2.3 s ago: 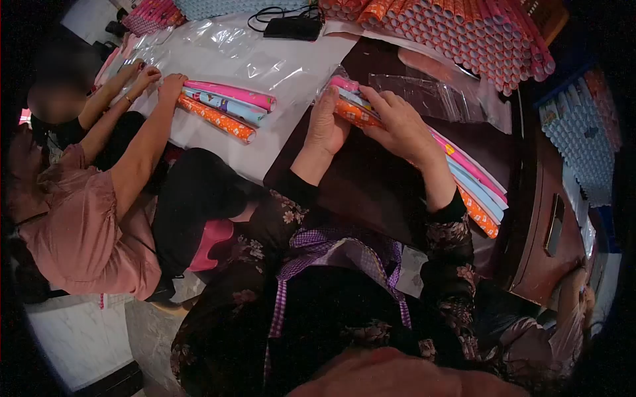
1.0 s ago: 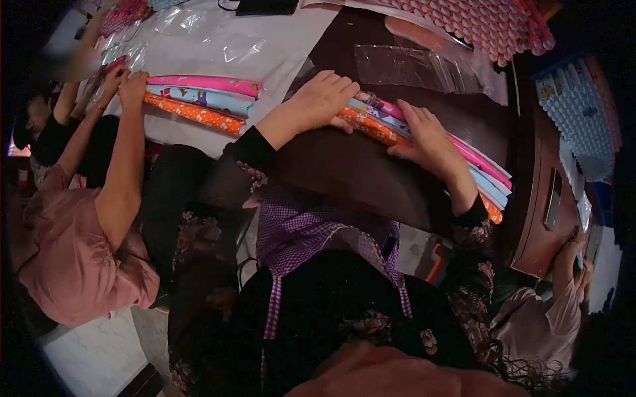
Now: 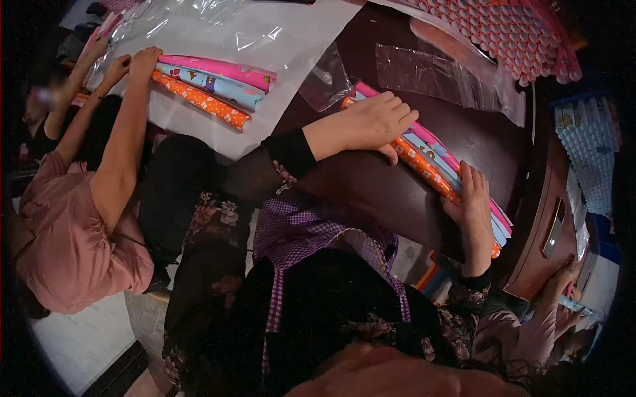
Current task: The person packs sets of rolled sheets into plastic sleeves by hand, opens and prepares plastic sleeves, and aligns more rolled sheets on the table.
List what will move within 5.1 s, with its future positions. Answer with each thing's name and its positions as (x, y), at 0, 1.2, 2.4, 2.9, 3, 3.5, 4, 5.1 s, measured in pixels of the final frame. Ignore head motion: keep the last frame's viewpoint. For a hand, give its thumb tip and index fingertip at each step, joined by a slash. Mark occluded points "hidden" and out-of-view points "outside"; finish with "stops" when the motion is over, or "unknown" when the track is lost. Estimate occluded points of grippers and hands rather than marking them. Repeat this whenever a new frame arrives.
clear plastic sleeve: (323, 81) (308, 83) (331, 96) (339, 91) (334, 84) (339, 91) (357, 107) (349, 101)
left hand: (391, 162)/(412, 117) (229, 18)/(220, 14) (394, 167)/(419, 128) (384, 157)/(418, 115) (367, 148)/(393, 103) (390, 163)/(410, 119) (417, 182)/(439, 144) (403, 176)/(427, 131)
right hand: (450, 202)/(465, 163) (450, 205)/(464, 167) (447, 196)/(460, 162) (448, 202)/(462, 167) (449, 202)/(463, 166) (448, 201)/(462, 167) (445, 193)/(459, 160) (440, 193)/(455, 151)

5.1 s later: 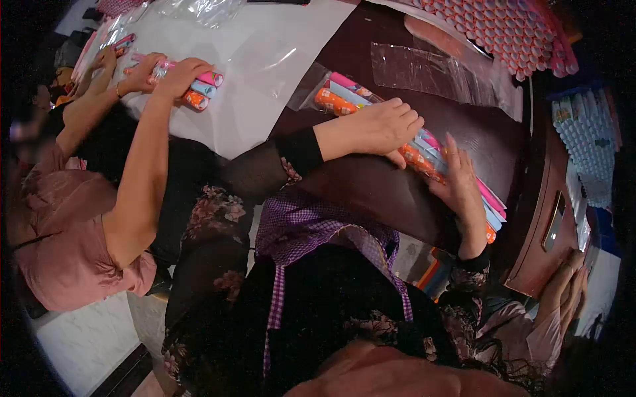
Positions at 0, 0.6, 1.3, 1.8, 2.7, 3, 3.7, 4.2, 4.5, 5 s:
bundle of pink, blue and orange paper rolls: (419, 147) (426, 150) (427, 149) (425, 149) (395, 127) (376, 117) (398, 137) (390, 127) (377, 118) (382, 126)
clear plastic sleeve: (343, 97) (347, 95) (348, 94) (355, 97) (346, 95) (329, 91) (347, 103) (345, 98) (334, 93) (339, 101)
left hand: (397, 165)/(417, 121) (299, 66)/(298, 54) (286, 34)/(285, 28) (379, 153)/(401, 106) (382, 153)/(397, 103) (376, 152)/(391, 102) (351, 142)/(371, 89) (370, 145)/(384, 95) (373, 144)/(385, 93) (370, 122)/(363, 74)
right hand: (435, 181)/(446, 139) (444, 187)/(452, 149) (443, 188)/(452, 148) (442, 192)/(454, 149) (455, 199)/(469, 156) (443, 189)/(454, 142) (452, 209)/(467, 170) (450, 203)/(464, 158) (441, 189)/(455, 140) (443, 197)/(452, 153)

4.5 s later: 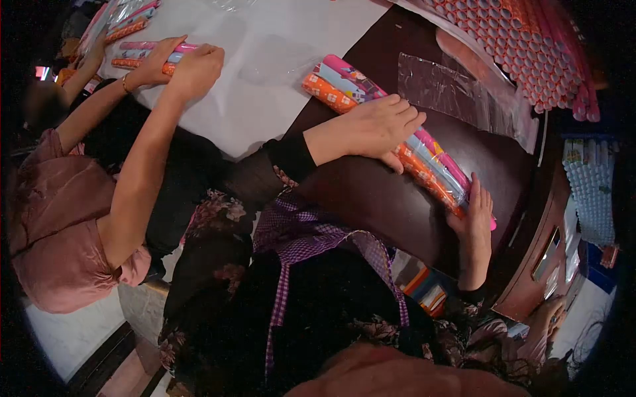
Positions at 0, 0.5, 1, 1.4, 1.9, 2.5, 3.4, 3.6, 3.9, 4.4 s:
bundle of pink, blue and orange paper rolls: (403, 137) (411, 151) (423, 157) (426, 156) (424, 157) (424, 156) (416, 158) (408, 151) (391, 134) (368, 116)
clear plastic sleeve: (365, 104) (374, 120) (388, 121) (388, 120) (386, 119) (383, 118) (387, 130) (379, 123) (365, 110) (356, 105)
left hand: (397, 167)/(421, 115) (405, 150)/(406, 94) (311, 48)/(300, 47) (292, 37)/(284, 41) (269, 31)/(263, 32) (281, 38)/(266, 34) (386, 170)/(414, 117) stops
right hand: (452, 217)/(476, 173) (453, 225)/(471, 186) (459, 241)/(481, 206) (463, 239)/(481, 205) (463, 239)/(482, 206) (463, 237)/(481, 204) (465, 239)/(489, 209) (462, 233)/(486, 201) (453, 225)/(477, 191) (437, 210)/(461, 173)

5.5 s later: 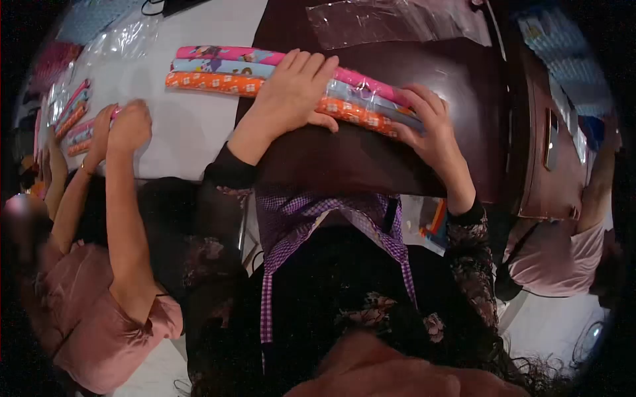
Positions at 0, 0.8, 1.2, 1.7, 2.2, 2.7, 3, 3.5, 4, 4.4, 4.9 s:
bundle of pink, blue and orange paper rolls: (296, 84) (304, 88) (304, 87) (312, 89) (324, 92) (323, 92) (327, 92) (327, 93) (321, 92) (295, 87) (301, 91)
clear plastic sleeve: (288, 83) (295, 85) (298, 85) (313, 89) (331, 95) (342, 99) (345, 99) (344, 99) (336, 97) (310, 91) (317, 94)
right hand: (399, 128)/(400, 90) (382, 92)/(373, 83) (384, 103)/(380, 99) (413, 121)/(410, 120) (446, 141)/(444, 139) (484, 158)/(481, 153) (462, 166)/(454, 148) (435, 167)/(434, 156) (439, 182)/(446, 179) (448, 162)/(437, 162) (431, 155)/(427, 149)

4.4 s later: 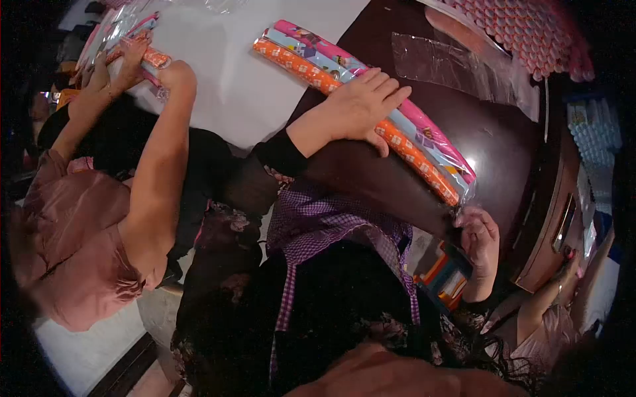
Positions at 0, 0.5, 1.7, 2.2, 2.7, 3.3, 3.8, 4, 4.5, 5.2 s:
bundle of pink, blue and orange paper rolls: (373, 102) (377, 107) (367, 93) (364, 94) (366, 91) (363, 90) (364, 90) (364, 89) (360, 86) (365, 90)
right hand: (474, 216)/(465, 214) (462, 205)/(459, 200) (469, 183)/(468, 194) (470, 187)/(469, 194) (466, 188)/(462, 193) (467, 191)/(463, 192) (469, 187)/(465, 192) (474, 191)/(471, 197) (475, 179)/(473, 183) (469, 199)/(464, 198)

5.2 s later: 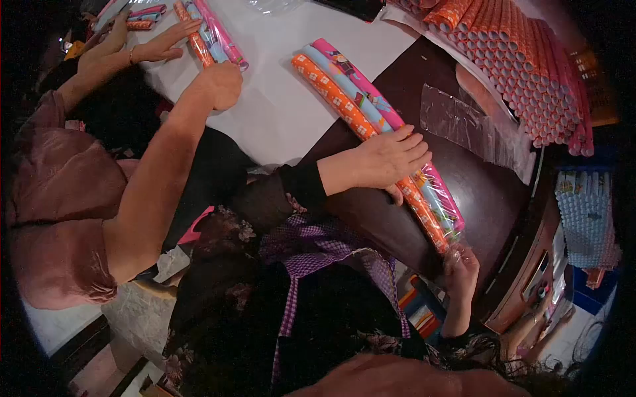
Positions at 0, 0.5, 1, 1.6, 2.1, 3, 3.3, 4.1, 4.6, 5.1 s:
bundle of pink, blue and orange paper rolls: (391, 137) (393, 141) (403, 157) (386, 137) (389, 136) (409, 164) (409, 163) (388, 133) stops
clear plastic sleeve: (396, 145) (398, 150) (409, 165) (393, 148) (396, 146) (415, 174) (416, 174) (395, 144) stops
right hand: (455, 248)/(450, 247) (446, 254)/(445, 253) (452, 255)/(447, 257) (443, 248)/(441, 253) (441, 244)/(441, 249) (451, 257)/(448, 241) (445, 258)/(448, 236) (453, 248)/(458, 230) (452, 252)/(458, 233) (439, 254)/(450, 234)

